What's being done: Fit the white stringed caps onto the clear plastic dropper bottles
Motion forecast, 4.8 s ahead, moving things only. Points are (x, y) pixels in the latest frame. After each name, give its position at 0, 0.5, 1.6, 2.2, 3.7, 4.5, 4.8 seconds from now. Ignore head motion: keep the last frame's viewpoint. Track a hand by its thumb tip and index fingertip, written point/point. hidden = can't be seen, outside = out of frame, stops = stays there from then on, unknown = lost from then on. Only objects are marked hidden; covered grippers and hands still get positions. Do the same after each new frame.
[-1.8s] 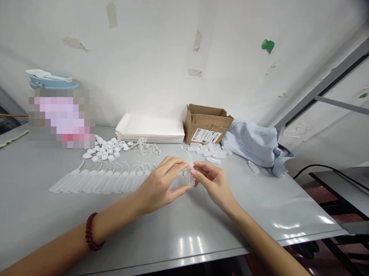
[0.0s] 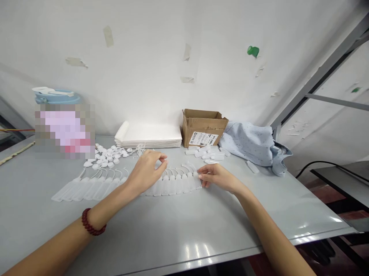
left hand: (166, 161)/(167, 160) (155, 154)/(157, 155) (156, 156)/(158, 158) (155, 156)/(157, 159) (143, 154)/(148, 155) (151, 160)/(160, 161) (151, 150)/(157, 143)
right hand: (198, 177)/(197, 176) (200, 186)/(196, 173) (198, 198)/(190, 169) (192, 200)/(187, 172) (213, 173)/(210, 162) (213, 167)/(209, 162) (216, 163)/(212, 158)

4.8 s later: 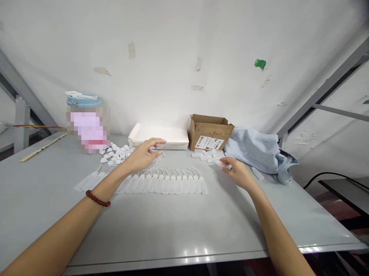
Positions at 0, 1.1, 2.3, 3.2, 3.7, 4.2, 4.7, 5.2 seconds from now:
clear plastic dropper bottle: (219, 163) (195, 175) (193, 180) (198, 176) (212, 176) (208, 184) (209, 185) (210, 183)
white stringed cap: (156, 150) (188, 172) (191, 171) (198, 168) (210, 169) (206, 177) stops
left hand: (162, 151)/(166, 145) (186, 170)/(188, 173) (193, 175)/(195, 173) (190, 173)/(193, 170) (193, 179)/(198, 176) (195, 177)/(196, 177) (190, 174)/(191, 172) (180, 167)/(183, 165)
right hand: (221, 167)/(218, 162) (196, 180)/(192, 170) (190, 184)/(195, 172) (195, 175)/(199, 169) (206, 172)/(212, 172) (203, 180)/(209, 182) (207, 176)/(211, 183) (211, 178)/(210, 181)

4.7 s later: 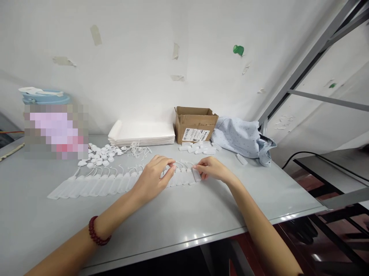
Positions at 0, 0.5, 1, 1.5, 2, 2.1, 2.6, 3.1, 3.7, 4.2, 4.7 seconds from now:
clear plastic dropper bottle: (242, 159) (242, 159) (242, 159) (242, 159) (240, 158) (240, 158) (238, 156) (220, 150) (178, 158) (176, 161) (175, 163)
white stringed cap: hidden hidden hidden hidden (148, 148) (146, 143) (145, 134) (157, 147) (169, 153) (168, 158) (166, 162)
left hand: (175, 167)/(177, 165) (164, 161)/(168, 158) (146, 152)/(149, 154) (139, 158)/(139, 162) (141, 150)/(140, 157) (139, 146)/(139, 152) (137, 143)/(138, 146) (147, 150)/(148, 153) (152, 153)/(152, 157) (158, 157)/(157, 160) (155, 154)/(156, 156)
right hand: (193, 167)/(197, 173) (198, 169)/(197, 171) (200, 166)/(197, 167) (207, 159)/(203, 160) unknown

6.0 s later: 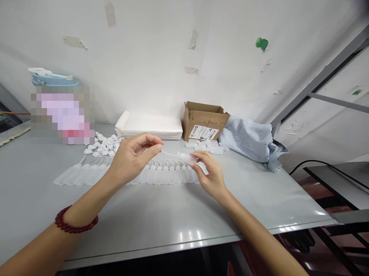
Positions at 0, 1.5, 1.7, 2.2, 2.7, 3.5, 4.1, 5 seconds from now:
clear plastic dropper bottle: (187, 159) (184, 162) (186, 160) (188, 159) (187, 160) (183, 164) (185, 163) (182, 170)
white stringed cap: (178, 155) (177, 141) (179, 144) (179, 153) (176, 155) (174, 161) (176, 160) (181, 161)
left hand: (161, 146)/(161, 148) (160, 140)/(161, 142) (162, 141)/(161, 143) (162, 143)/(162, 145) (164, 144)/(164, 147) (168, 148)/(169, 152) (168, 147)/(169, 151) (181, 160)/(183, 161)
right hand: (194, 162)/(189, 157) (189, 165)/(185, 160) (191, 164)/(187, 159) (192, 163)/(188, 157) (191, 165)/(188, 159) (189, 168)/(185, 161) (190, 167)/(185, 161) (184, 174)/(179, 168)

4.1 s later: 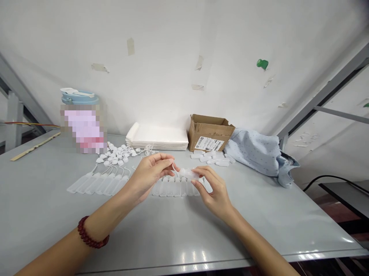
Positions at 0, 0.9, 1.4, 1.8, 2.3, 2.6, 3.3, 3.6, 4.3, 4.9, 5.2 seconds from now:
clear plastic dropper bottle: (191, 175) (188, 182) (188, 182) (193, 176) (213, 169) (216, 175) (212, 185) stops
white stringed cap: (182, 172) (187, 173) (187, 172) (194, 168) (214, 159) (216, 166) (211, 177) stops
white stringed cap: hidden hidden hidden hidden hidden hidden hidden hidden hidden (168, 163) (161, 146)
left hand: (175, 159)/(176, 163) (188, 172)/(189, 173) (189, 173)/(189, 175) (194, 171)/(196, 168) (216, 176)/(222, 165) (221, 184)/(221, 173) (218, 194)/(215, 184) (209, 189)/(208, 177) (155, 160)/(160, 160) (168, 162)/(162, 169) (159, 150)/(164, 152)
right hand: (196, 179)/(191, 173) (191, 187)/(185, 181) (191, 186)/(188, 171) (195, 179)/(195, 165) (219, 169)/(212, 160) (221, 176)/(214, 173) (217, 181)/(213, 182) (216, 180)/(213, 178) (228, 166)/(222, 159) (223, 167)/(220, 164) (219, 165)/(217, 161)

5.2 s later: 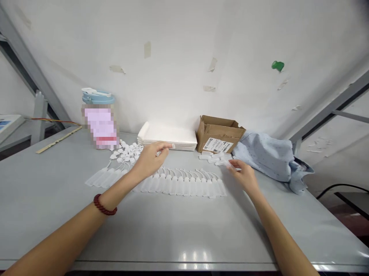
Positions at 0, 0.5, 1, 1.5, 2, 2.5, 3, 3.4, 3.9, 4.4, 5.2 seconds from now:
clear plastic dropper bottle: (228, 165) (203, 174) (206, 175) (208, 179) (210, 179) (209, 180) (210, 177) (203, 181) (162, 195) (153, 215) (133, 212)
white stringed cap: (173, 146) (189, 170) (192, 172) (194, 175) (194, 174) (197, 174) (199, 174) (196, 177) (172, 182) (159, 203) (142, 200)
left hand: (171, 149)/(175, 151) (184, 169)/(190, 171) (182, 174)/(191, 176) (194, 176)/(195, 177) (199, 177)/(197, 183) (195, 176)/(196, 182) (197, 185)/(198, 173) (194, 188)/(201, 181) (173, 201)/(175, 182) (156, 217)/(162, 201) (136, 227)/(144, 199)
right hand: (228, 167)/(226, 163) (199, 178)/(198, 168) (199, 179)/(198, 170) (199, 182)/(196, 170) (201, 180)/(196, 174) (201, 182)/(197, 177) (198, 182)/(204, 178) (194, 181)/(199, 179) (174, 184)/(174, 181) (157, 208)/(159, 204) (152, 222)/(145, 211)

